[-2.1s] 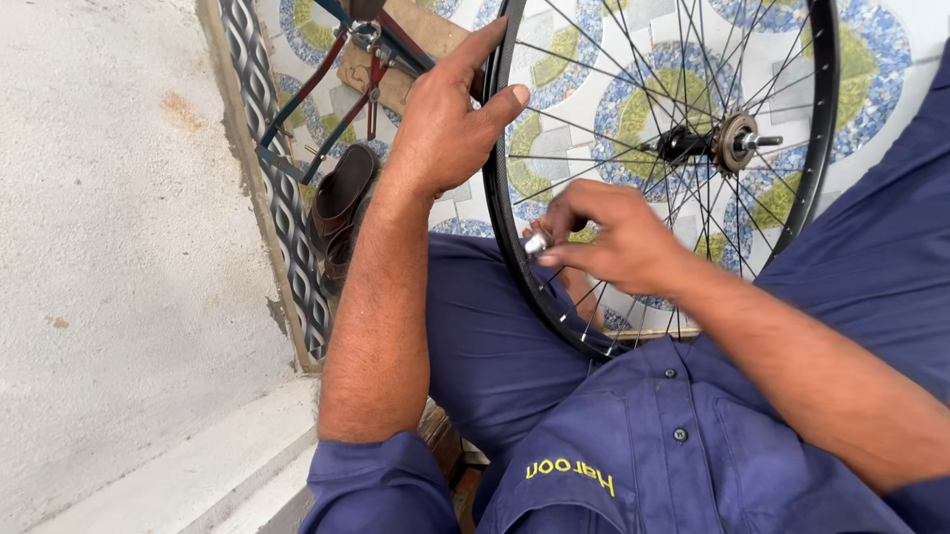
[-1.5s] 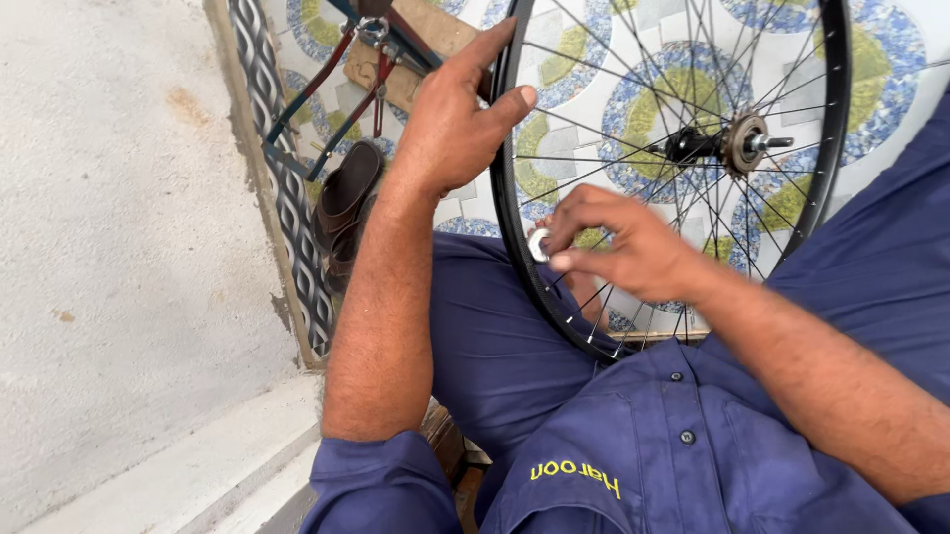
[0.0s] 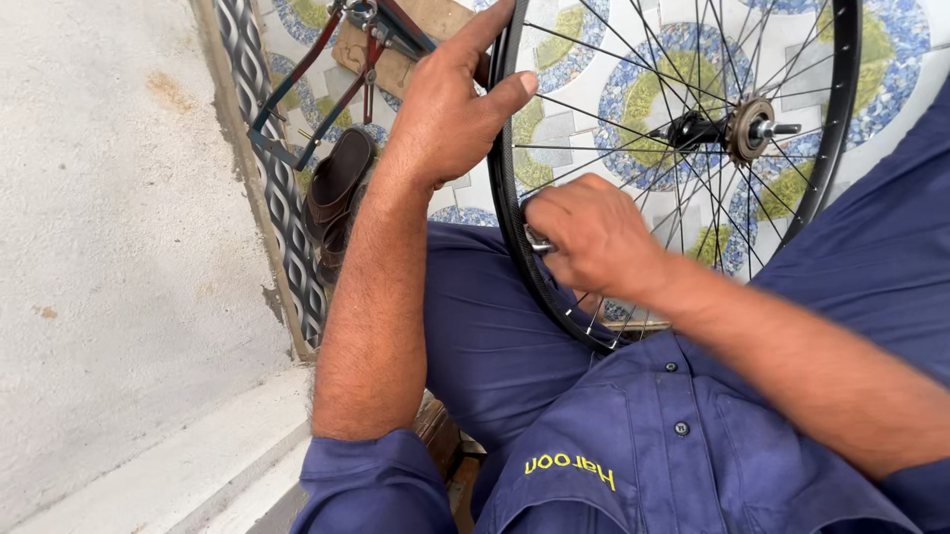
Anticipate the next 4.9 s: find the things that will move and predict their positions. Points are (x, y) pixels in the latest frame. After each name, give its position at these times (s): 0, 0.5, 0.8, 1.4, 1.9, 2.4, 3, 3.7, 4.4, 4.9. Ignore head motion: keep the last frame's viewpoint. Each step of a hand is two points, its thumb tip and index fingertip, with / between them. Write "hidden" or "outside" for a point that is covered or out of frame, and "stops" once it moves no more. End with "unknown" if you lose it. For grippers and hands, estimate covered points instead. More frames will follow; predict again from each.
round silver spoke wrench: (540, 242) (542, 240) (536, 240) (542, 244) (561, 270) (579, 294) (545, 252) stops
left hand: (524, 91)/(501, 12) (529, 89)/(507, 5) (529, 89)/(509, 7) (532, 97)/(508, 13) (533, 55)/outside (527, 86)/outside stops
right hand: (551, 252)/(552, 231) (553, 277)/(538, 233) (545, 255)/(547, 236) (546, 262)/(521, 220) (568, 318)/(567, 305) (582, 305)/(570, 288) (562, 262)/(550, 249) (550, 263)/(539, 224) (553, 263)/(539, 228) (556, 282)/(539, 247)

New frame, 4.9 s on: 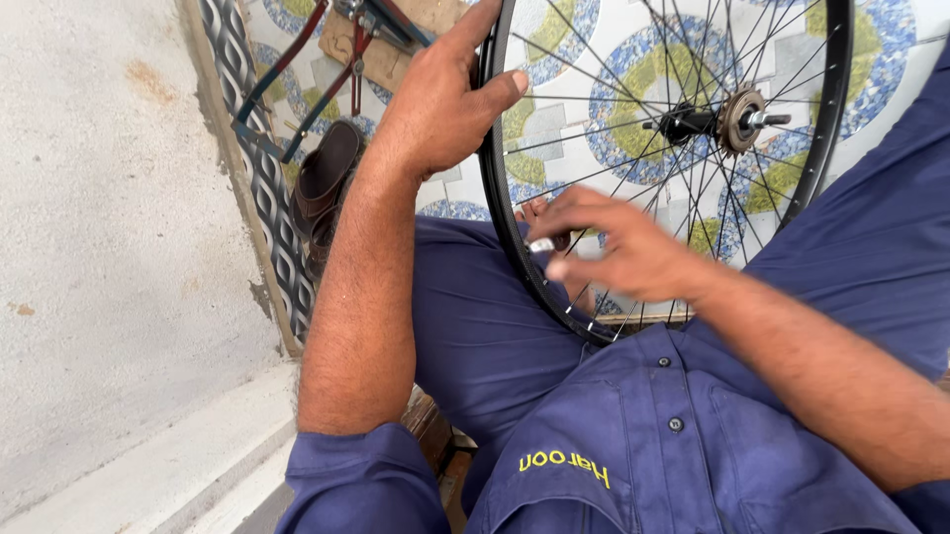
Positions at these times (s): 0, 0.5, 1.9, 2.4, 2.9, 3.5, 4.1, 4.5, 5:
round silver spoke wrench: (542, 245) (541, 243) (543, 251) (572, 274) (524, 242) (536, 232) stops
left hand: (523, 78)/outside (525, 81)/outside (535, 62)/outside (520, 86)/outside (502, 57)/(484, 4) (511, 60)/outside stops
right hand: (552, 277)/(535, 242) (550, 253)/(539, 233) (545, 275)/(525, 230) (578, 284)/(567, 267) (537, 256)/(528, 239) (539, 253)/(526, 212) (540, 255)/(531, 219) (536, 264)/(539, 202) (545, 242)/(539, 222)

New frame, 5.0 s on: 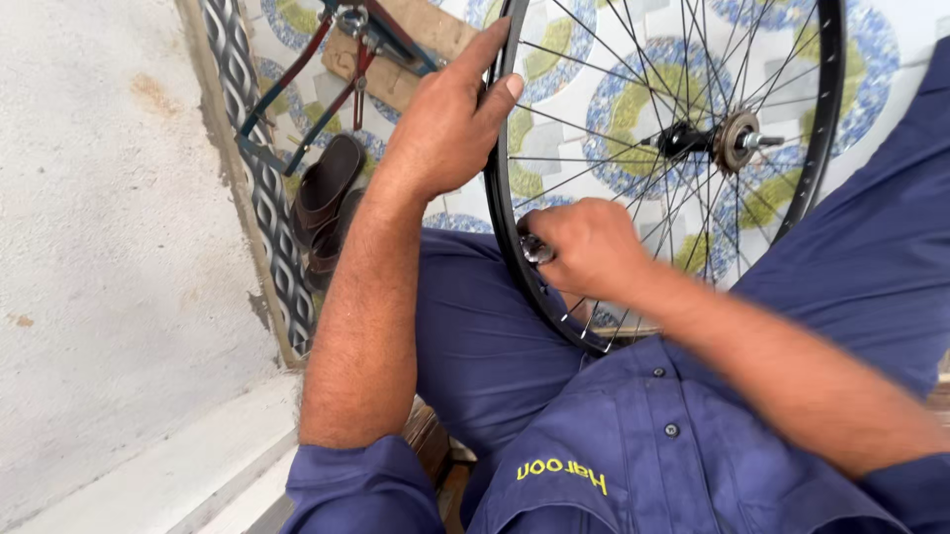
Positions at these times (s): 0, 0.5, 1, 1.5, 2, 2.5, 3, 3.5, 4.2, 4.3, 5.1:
black spoked bicycle wheel: (681, 141) (680, 141) (680, 139) (674, 141) (680, 138) (675, 147) (677, 146) (672, 161) (673, 143) stops
round silver spoke wrench: (536, 249) (541, 245) (541, 244) (538, 251) (538, 252) (538, 254) (539, 258) (548, 292) (525, 243) (529, 245) (532, 250)
left hand: (519, 81)/(501, 18) (518, 86)/(504, 23) (521, 83)/(509, 13) (521, 85)/(506, 16) (520, 85)/(506, 16) (523, 92)/(507, 24) (526, 90)/(509, 21) (532, 60)/outside (518, 92)/(496, 9) (523, 87)/outside (518, 98)/(497, 12)
right hand: (543, 254)/(538, 234) (555, 276)/(554, 245) (548, 260)/(546, 236) (540, 259)/(525, 221) (534, 258)/(538, 245) (552, 275)/(546, 241) (542, 258)/(546, 244) (553, 314)/(545, 285) (538, 243)/(529, 238) (547, 258)/(535, 246) (528, 260)/(528, 227)

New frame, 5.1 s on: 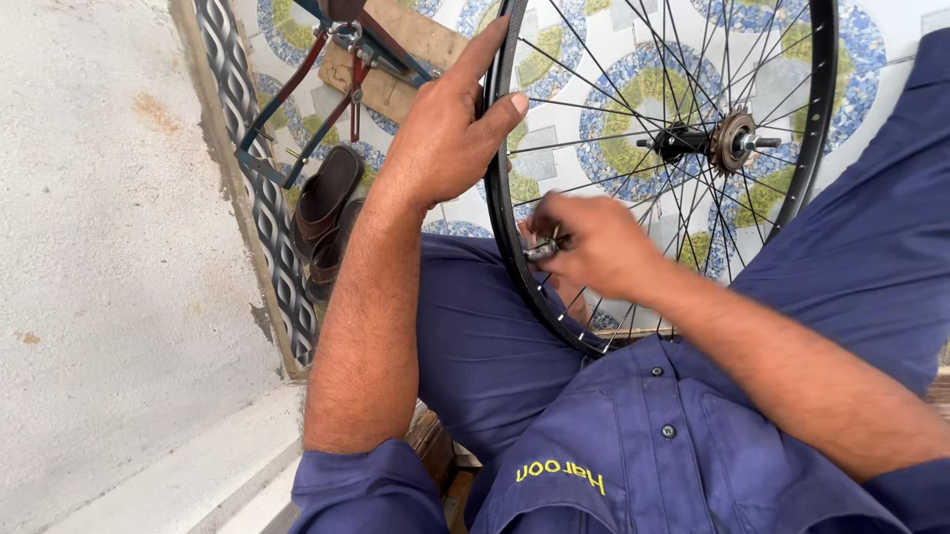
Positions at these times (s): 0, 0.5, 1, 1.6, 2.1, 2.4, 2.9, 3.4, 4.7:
round silver spoke wrench: (540, 249) (539, 244) (541, 247) (539, 248) (534, 244) (536, 249) (535, 243) (543, 244) (543, 278)
left hand: (523, 101)/(500, 18) (525, 99)/(502, 15) (526, 99)/(504, 17) (524, 101)/(502, 17) (520, 106)/(500, 26) (522, 104)/(501, 25) (528, 101)/(507, 14) (519, 91)/(504, 36) (516, 73)/(498, 23)
right hand: (536, 260)/(535, 227) (542, 280)/(529, 235) (539, 266)/(548, 231) (537, 248)/(537, 230) (550, 263)/(551, 252) (540, 267)/(531, 239) (555, 263)/(551, 250) (546, 272)/(535, 236) (553, 290)/(550, 278)

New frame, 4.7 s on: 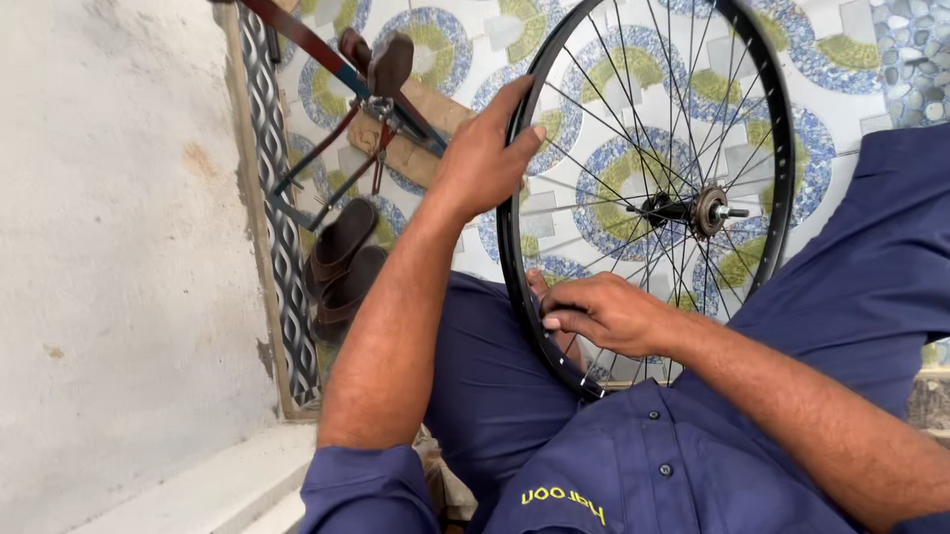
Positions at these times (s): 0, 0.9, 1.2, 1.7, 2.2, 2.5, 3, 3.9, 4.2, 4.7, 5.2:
round silver spoke wrench: (546, 316) (540, 280) (538, 285) (538, 277) (538, 280) (543, 277) (543, 282) (547, 287) (547, 277) (542, 297) (577, 293)
left hand: (533, 139)/(518, 99) (538, 153)/(517, 94) (542, 155)/(523, 93) (536, 155)/(516, 96) (536, 154)/(518, 94) (535, 155)/(519, 95) (533, 157)/(515, 97) (538, 161)/(520, 100) (540, 162)/(520, 100) (535, 147)/(520, 97) (531, 159)/(519, 87)
right hand: (555, 327)/(552, 316) (538, 287)/(534, 260) (553, 288)/(543, 280) (547, 293)/(555, 271) (539, 291)/(531, 261) (540, 287)/(556, 255) (548, 295)/(542, 263) (552, 298)/(561, 278) (541, 288)/(549, 261) (545, 312)/(537, 283) (584, 302)/(575, 283)

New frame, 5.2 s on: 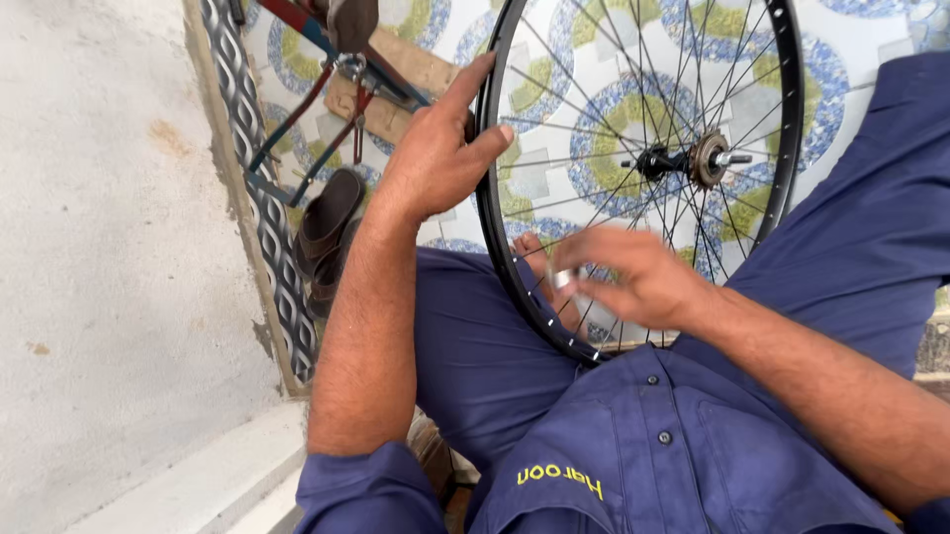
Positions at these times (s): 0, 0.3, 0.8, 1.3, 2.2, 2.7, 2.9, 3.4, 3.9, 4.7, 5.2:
round silver spoke wrench: (564, 279) (525, 256) (531, 266) (525, 261) (532, 268) (531, 277) (528, 270) (525, 270) (529, 273) (528, 273) (537, 272)
left hand: (505, 140)/(485, 61) (502, 121)/(484, 67) (503, 118)/(488, 73) (497, 127)/(483, 77) (504, 124)/(488, 65) (500, 134)/(484, 74) (499, 135)/(488, 77) (504, 133)/(491, 70) (501, 134)/(489, 67) (511, 138)/(491, 75) (517, 137)/(501, 67)
right hand: (572, 288)/(562, 269) (528, 253)/(523, 242) (541, 293)/(526, 261) (537, 274)/(541, 262) (539, 279)/(534, 258) (522, 283)/(521, 256) (538, 286)/(517, 264) (543, 281)/(535, 262) (550, 290)/(539, 257) (541, 294)/(535, 274) (550, 280)/(544, 259)

